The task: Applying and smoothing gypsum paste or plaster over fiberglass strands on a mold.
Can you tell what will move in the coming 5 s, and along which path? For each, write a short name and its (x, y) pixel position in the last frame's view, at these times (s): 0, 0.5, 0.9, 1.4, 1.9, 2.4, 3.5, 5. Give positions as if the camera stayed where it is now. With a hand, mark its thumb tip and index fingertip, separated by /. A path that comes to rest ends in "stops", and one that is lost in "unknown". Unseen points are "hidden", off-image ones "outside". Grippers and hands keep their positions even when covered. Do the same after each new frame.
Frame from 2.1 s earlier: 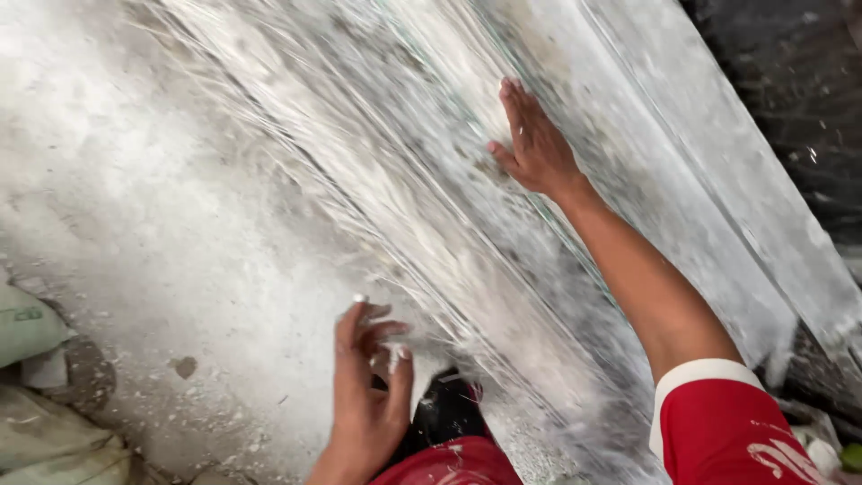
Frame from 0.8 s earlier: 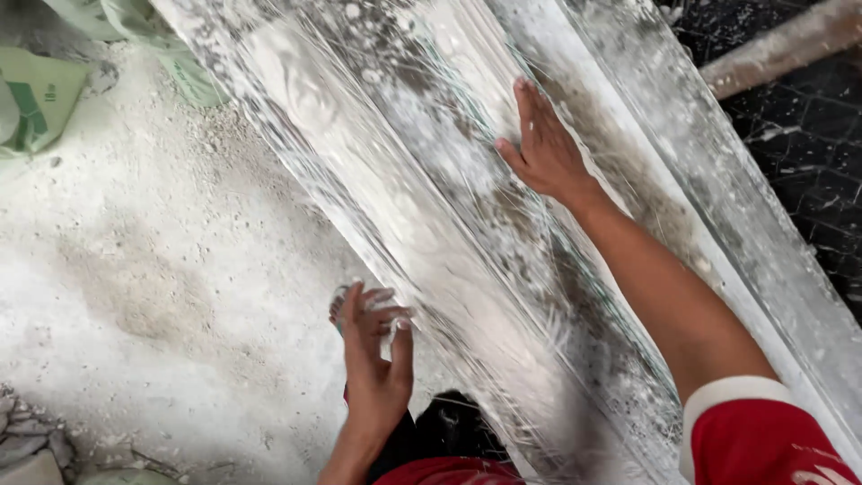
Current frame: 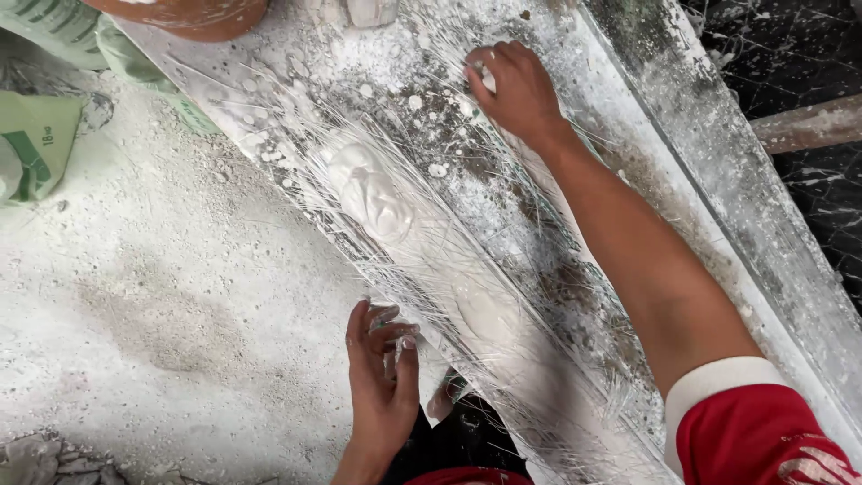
left hand: (408, 347)/(365, 302) (345, 338)/(294, 301) (345, 340)/(289, 302) (359, 351)/(307, 311) (411, 441)/(358, 404) outside outside outside

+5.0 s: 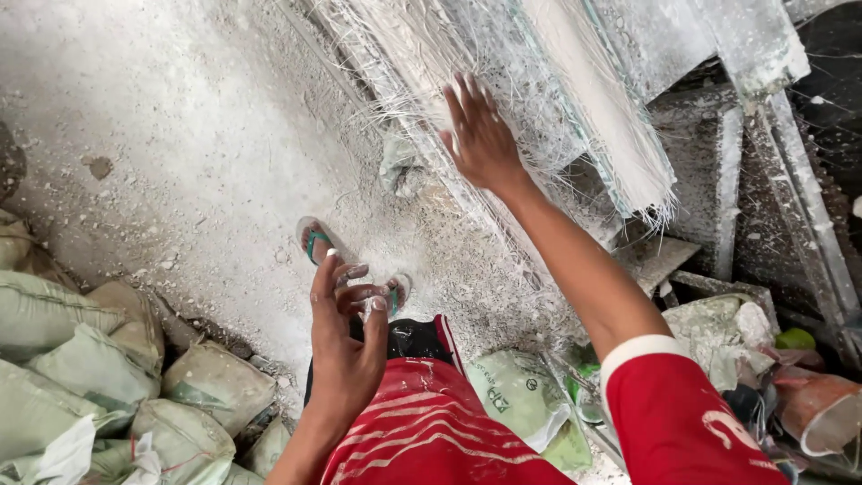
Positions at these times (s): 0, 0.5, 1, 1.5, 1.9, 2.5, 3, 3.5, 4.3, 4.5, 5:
left hand: (379, 306)/(331, 257) (366, 274)/(323, 223) (259, 129)/(210, 82) outside outside outside unknown
right hand: (444, 135)/(453, 87) (486, 210)/(492, 167) outside outside outside outside outside outside outside outside outside

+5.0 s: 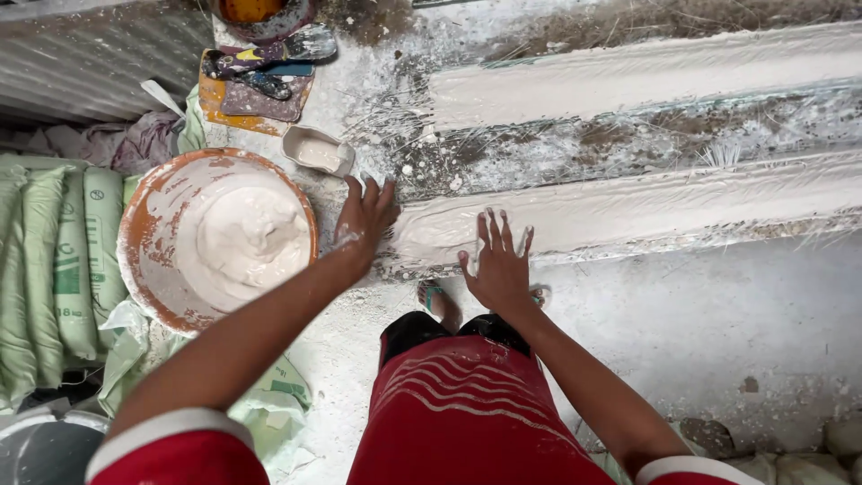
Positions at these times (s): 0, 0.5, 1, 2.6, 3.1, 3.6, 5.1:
left hand: (368, 232)/(400, 202) (449, 222)/(473, 205) (580, 200)/(613, 187) outside outside outside outside
right hand: (469, 249)/(492, 213) (570, 233)/(583, 203) (665, 223)/(689, 196) outside outside outside outside

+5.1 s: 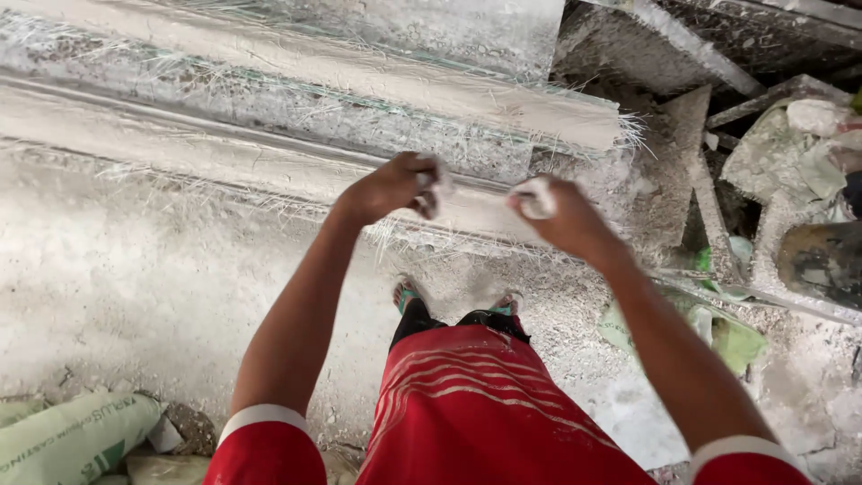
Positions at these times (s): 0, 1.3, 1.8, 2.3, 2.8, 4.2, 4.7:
wad of plaster-soaked fiberglass: (535, 198) (604, 227) (706, 215) (720, 168) (683, 196) (593, 231) (602, 226)
left hand: (434, 177)/(444, 191) (480, 221)/(471, 201) (581, 252)/(567, 240) (587, 282)/(574, 245) (571, 286)/(563, 262) (580, 265)/(563, 243) (588, 291)/(582, 293)
right hand: (509, 207)/(512, 204) (580, 242)/(596, 213) (697, 234)/(699, 223) (716, 178)/(724, 167) (678, 195)/(679, 191) (578, 245)/(576, 226) (581, 237)/(587, 215)

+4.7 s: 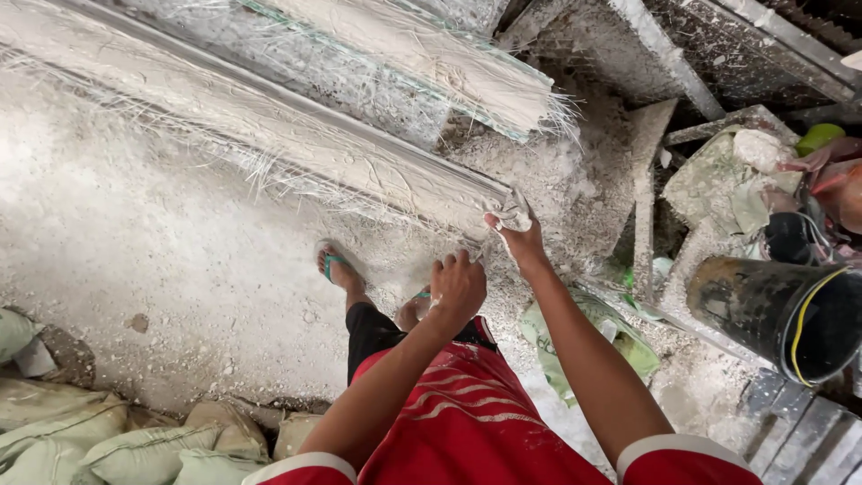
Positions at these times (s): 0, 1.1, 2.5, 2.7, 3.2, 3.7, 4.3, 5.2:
wad of plaster-soaked fiberglass: (512, 212) (372, 171) hidden hidden hidden hidden hidden hidden
left hand: (480, 277)/(475, 278) (367, 201)/(363, 206) (223, 146)/(220, 143) (148, 112)/(145, 105) outside outside outside outside
right hand: (487, 219)/(502, 198) (393, 191)/(385, 143) (215, 99)/(182, 66) (143, 65)/(102, 27) outside outside outside outside

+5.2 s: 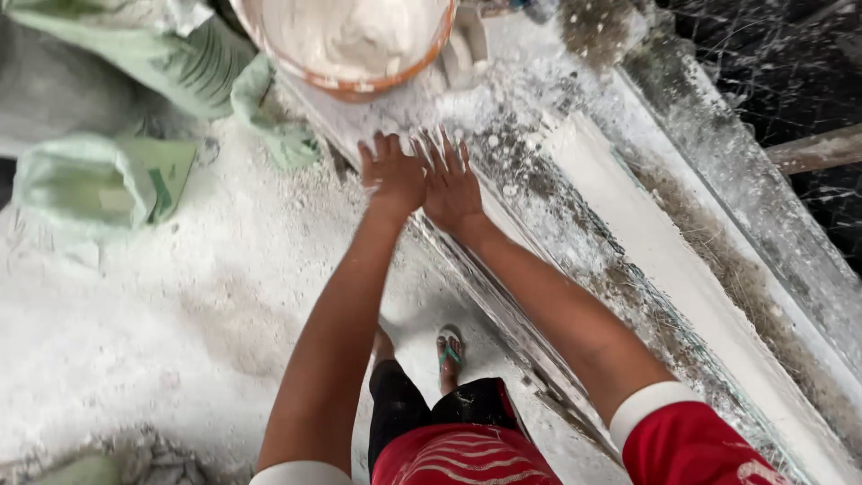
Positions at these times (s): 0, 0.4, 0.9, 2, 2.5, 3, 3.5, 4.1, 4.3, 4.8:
left hand: (418, 169)/(408, 142) (374, 207)/(353, 183) (462, 375)/(446, 353) outside outside outside outside outside outside outside
right hand: (416, 188)/(420, 140) (401, 179)/(446, 148) (510, 304)/(548, 278) outside outside outside outside outside outside outside

